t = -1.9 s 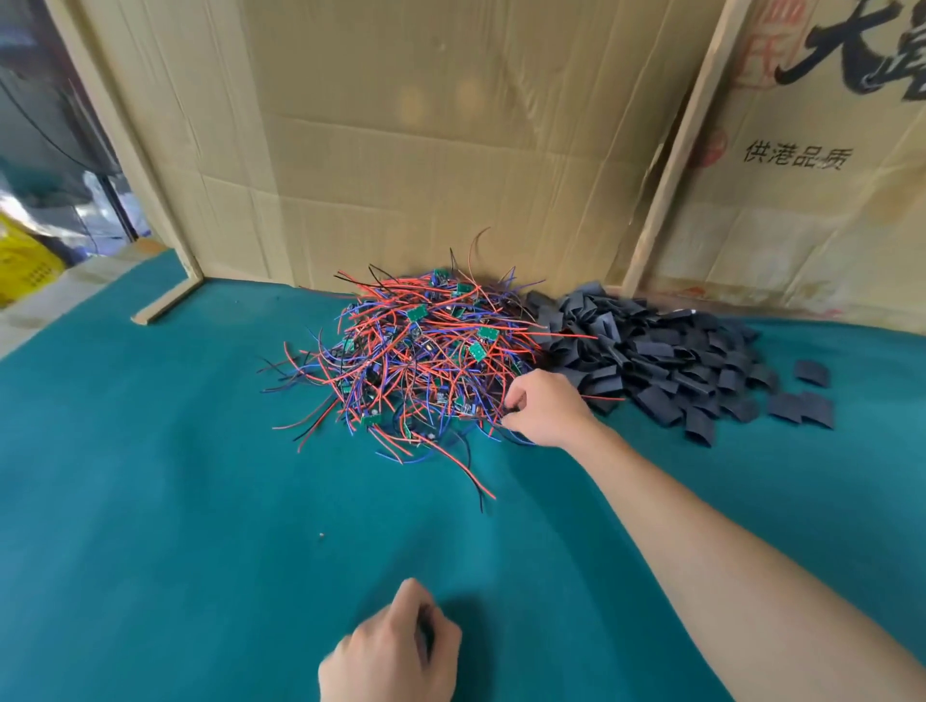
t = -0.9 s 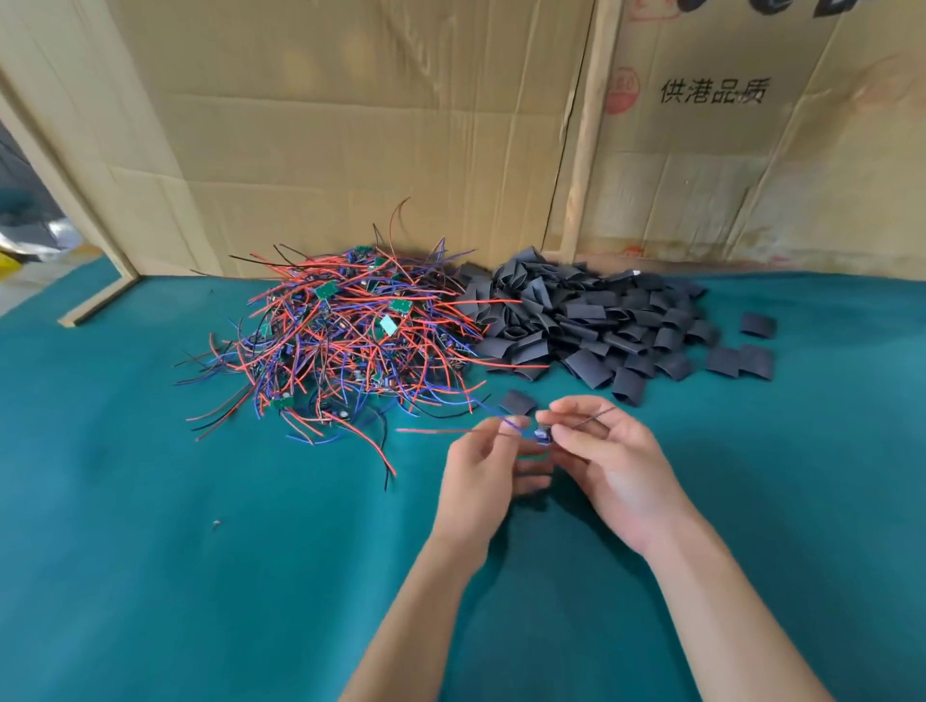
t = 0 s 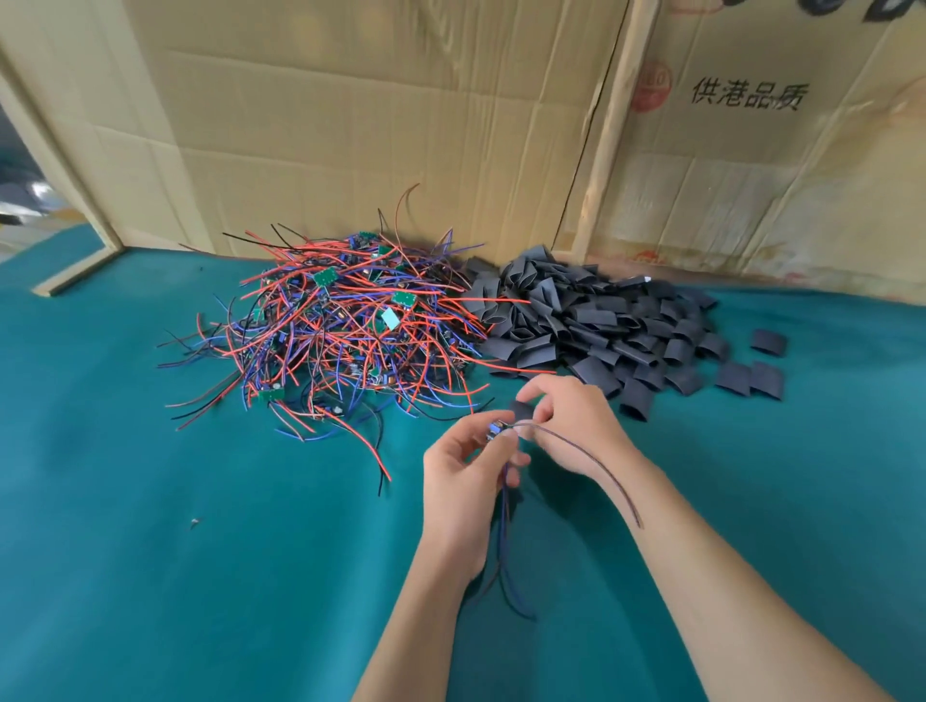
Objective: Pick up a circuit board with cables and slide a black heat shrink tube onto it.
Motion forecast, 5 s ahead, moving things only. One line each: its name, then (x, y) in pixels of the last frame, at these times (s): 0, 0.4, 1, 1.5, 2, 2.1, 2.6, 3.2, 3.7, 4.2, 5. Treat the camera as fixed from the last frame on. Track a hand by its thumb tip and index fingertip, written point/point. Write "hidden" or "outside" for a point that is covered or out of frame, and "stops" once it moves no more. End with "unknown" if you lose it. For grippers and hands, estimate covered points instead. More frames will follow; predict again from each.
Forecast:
circuit board with cables: (499, 431) (485, 439) (549, 479) (553, 471) (555, 475) (554, 476) (561, 478) (551, 480) (580, 463) stops
black heat shrink tube: (524, 411) (595, 434) (628, 416) (675, 414) (683, 404) (682, 405) (638, 424) (612, 428) (599, 436) (598, 442) (601, 447)
left hand: (517, 437)/(519, 422) (496, 428)/(491, 429) (562, 465)/(585, 465) (552, 451)/(571, 464) (555, 452)/(573, 467) (555, 452)/(573, 467) (572, 457)/(589, 466) (526, 500)/(579, 442) (567, 476)/(565, 460) (573, 478)/(565, 462) (558, 464)/(568, 462)
right hand: (516, 425)/(521, 404) (586, 456)/(586, 417) (618, 433)/(623, 400) (676, 417)/(692, 413) (681, 402)/(698, 410) (679, 404)/(697, 410) (631, 422)/(647, 418) (592, 438)/(602, 418) (588, 440)/(599, 414) (602, 423)/(612, 441) (596, 440)/(619, 421)

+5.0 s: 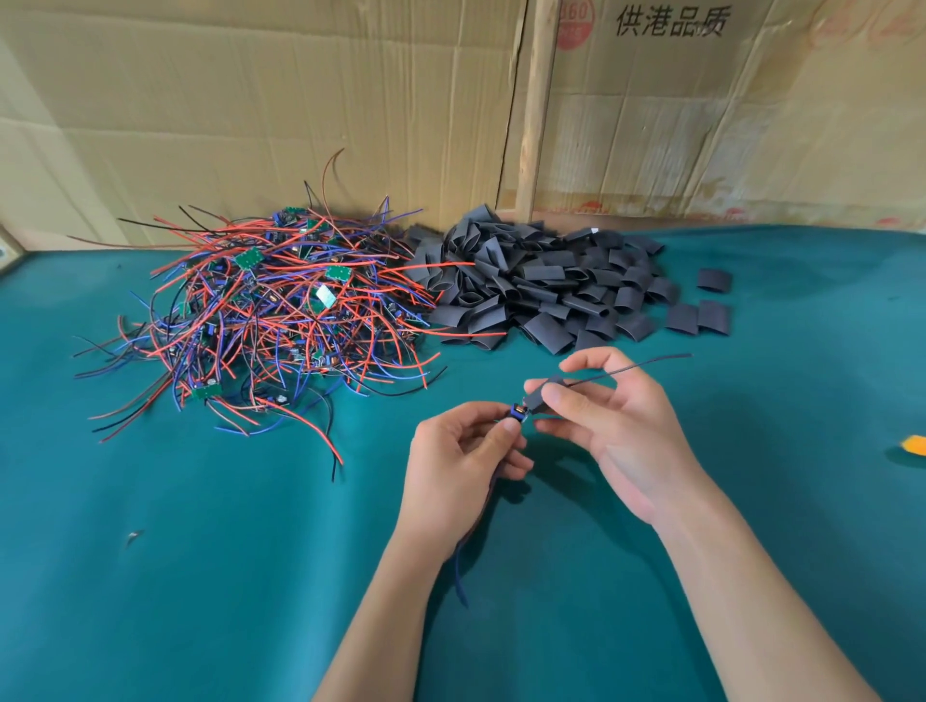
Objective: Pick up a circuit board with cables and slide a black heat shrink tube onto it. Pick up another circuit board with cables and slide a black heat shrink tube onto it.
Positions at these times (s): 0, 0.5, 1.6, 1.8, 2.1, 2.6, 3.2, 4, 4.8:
circuit board with cables: (518, 414) (524, 423) (539, 425) (558, 424) (712, 421) (731, 427) stops
black heat shrink tube: (541, 398) (534, 408) (539, 423) (558, 423) (712, 419) (731, 426) stops
circuit board with cables: hidden hidden hidden hidden hidden hidden (443, 345) (475, 430) (490, 451)
black heat shrink tube: hidden hidden hidden hidden hidden hidden hidden (604, 338) (535, 399)
left hand: (509, 423)/(519, 420) (520, 434)/(511, 422) (516, 414)/(524, 426) (535, 426)/(540, 438) (517, 437)/(529, 439) (436, 399)/(456, 407) (434, 383)/(461, 390) (482, 407)/(502, 413) (516, 425)/(531, 431)
right hand: (542, 393)/(565, 371) (533, 408)/(548, 386) (531, 454)/(523, 398) (548, 458)/(549, 392) (720, 451)/(722, 404) (436, 345)/(444, 345) (522, 377)/(528, 391) (610, 343)/(595, 336) (543, 395)/(530, 397)

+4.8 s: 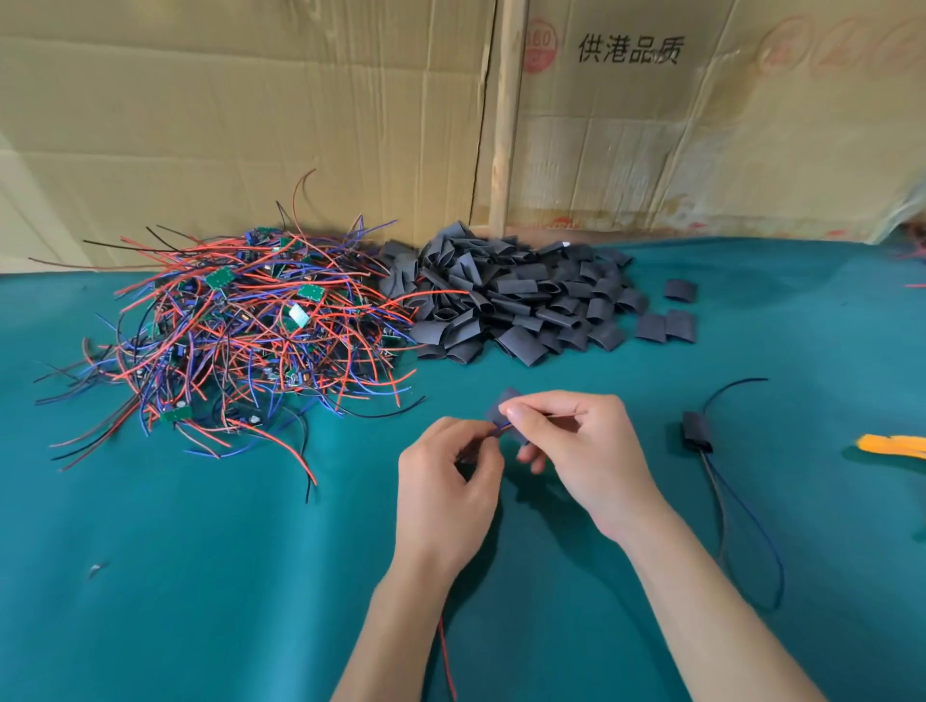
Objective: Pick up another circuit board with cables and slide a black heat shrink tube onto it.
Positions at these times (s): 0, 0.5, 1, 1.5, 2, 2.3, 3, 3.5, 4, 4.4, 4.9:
circuit board with cables: (464, 466) (446, 452) (436, 454) (432, 448) (430, 451) (435, 453) (442, 456) (445, 458) (446, 461) (441, 456) (430, 451)
black heat shrink tube: (508, 412) (555, 400) (542, 417) (530, 407) (548, 405) (531, 408) (543, 396) (544, 405) (547, 419) (542, 423) (525, 414)
left hand: (490, 439)/(505, 445) (445, 420)/(458, 424) (447, 420)/(466, 424) (432, 416)/(442, 418) (431, 417)/(461, 395) (443, 423)/(473, 407) (455, 443)/(482, 433) (455, 446)/(480, 441) (461, 451)/(482, 453) (458, 446)/(479, 451) (451, 430)/(467, 425)
right hand: (515, 409)/(503, 411) (538, 425)/(546, 363) (518, 425)/(520, 408) (535, 404)/(525, 404) (531, 418)/(536, 392) (513, 424)/(522, 392) (522, 415)/(533, 379) (527, 429)/(531, 391) (532, 440)/(533, 403) (528, 448)/(527, 411) (509, 435)/(512, 403)

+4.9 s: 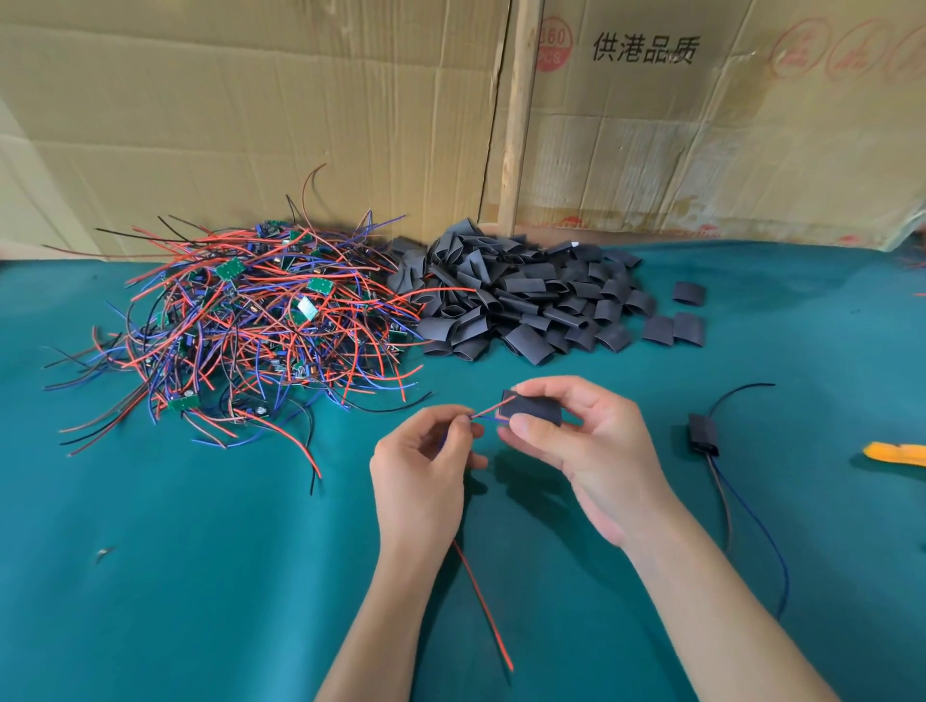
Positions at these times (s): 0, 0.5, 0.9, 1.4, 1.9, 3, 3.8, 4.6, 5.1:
circuit board with cables: (435, 444) (457, 455) (468, 453) (455, 450) (485, 460) (471, 460) (472, 456) (526, 485) (539, 478)
black heat shrink tube: (531, 410) (539, 424) (523, 428) (548, 439) (558, 432) (552, 430) (528, 424) (526, 442) (559, 441)
left hand: (456, 424)/(473, 419) (483, 421)/(493, 423) (485, 417)/(495, 422) (479, 421)/(490, 413) (500, 438)/(519, 424) (494, 433)/(510, 438) (499, 421)/(512, 428) (498, 442)/(499, 456) (547, 437)/(594, 447)
right hand: (515, 430)/(519, 398) (525, 428)/(521, 408) (521, 423)/(516, 417) (521, 433)/(521, 418) (521, 430)/(522, 415) (521, 452)/(519, 408) (517, 439)/(530, 391) (604, 365)/(619, 355) (612, 358)/(621, 350)

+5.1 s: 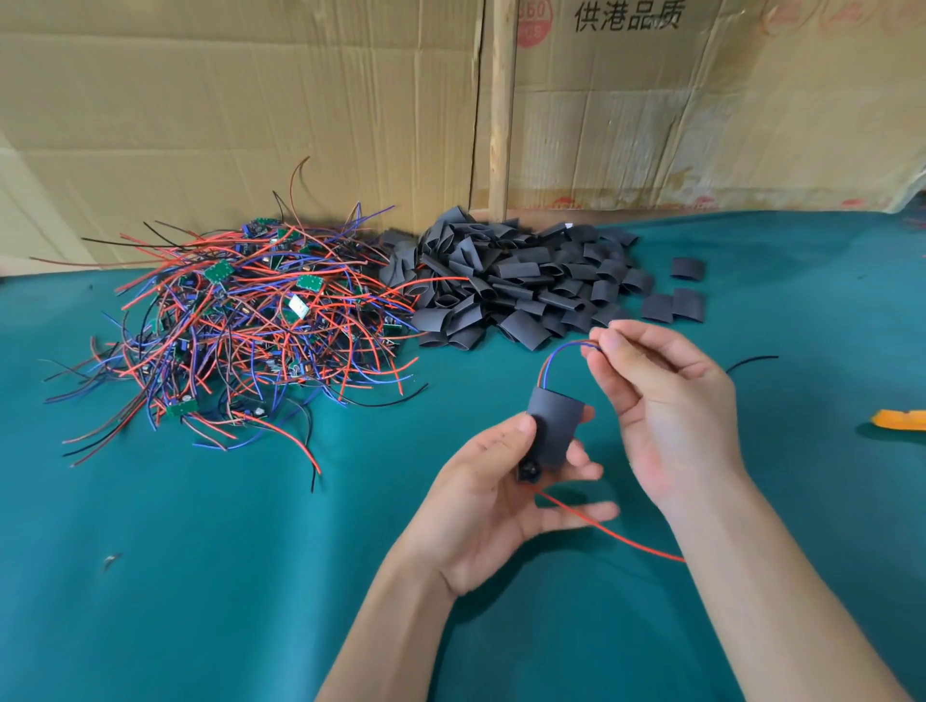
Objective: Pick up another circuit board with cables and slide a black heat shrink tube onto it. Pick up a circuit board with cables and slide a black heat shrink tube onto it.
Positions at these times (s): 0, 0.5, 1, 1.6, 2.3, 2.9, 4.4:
circuit board with cables: (531, 468) (452, 430) (477, 418) (492, 412) (685, 382) (728, 412) (728, 412)
black heat shrink tube: (550, 428) (438, 398) (453, 402) (473, 406) (674, 376) (725, 407) (725, 407)
left hand: (542, 424)/(591, 432) (432, 385)/(472, 386) (446, 385)/(471, 388) (470, 395)/(476, 414) (515, 414)/(535, 423) (451, 422)/(453, 405) (513, 421)/(525, 417)
right hand: (605, 341)/(613, 332) (458, 452)/(500, 439) (488, 418)/(493, 429) (511, 422)/(511, 418) (672, 411)/(664, 366) (360, 372)/(375, 386) (536, 343)/(542, 371)

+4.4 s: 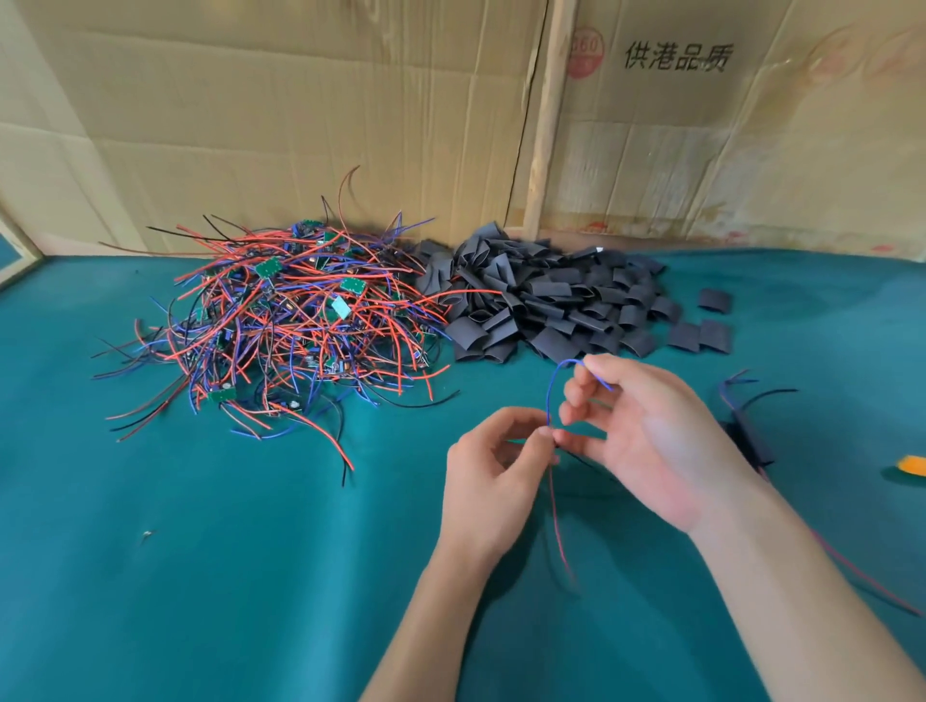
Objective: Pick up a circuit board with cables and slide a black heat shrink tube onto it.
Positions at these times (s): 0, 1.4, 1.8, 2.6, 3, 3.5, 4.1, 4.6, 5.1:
circuit board with cables: (548, 434) (528, 413) (516, 419) (498, 427) (500, 428) (526, 436) (553, 454) (567, 448) (555, 452)
black heat shrink tube: hidden hidden (581, 338) (681, 368) (655, 365) (560, 405) (565, 433) (569, 441) (554, 446)
left hand: (546, 434)/(558, 431) (534, 424)/(547, 424) (517, 434)/(537, 413) (522, 416)/(524, 429) (524, 416)/(525, 431) (537, 452)/(560, 416) (549, 464)/(531, 394) (557, 465)/(571, 435) (567, 454)/(574, 441)
right hand: (580, 361)/(586, 387) (555, 404)/(530, 370) (544, 364)/(566, 344) (693, 361)/(667, 361) (664, 366)/(633, 358) (551, 432)/(546, 398) (565, 452)/(548, 435) (590, 396)/(578, 409) (544, 398)/(546, 420)

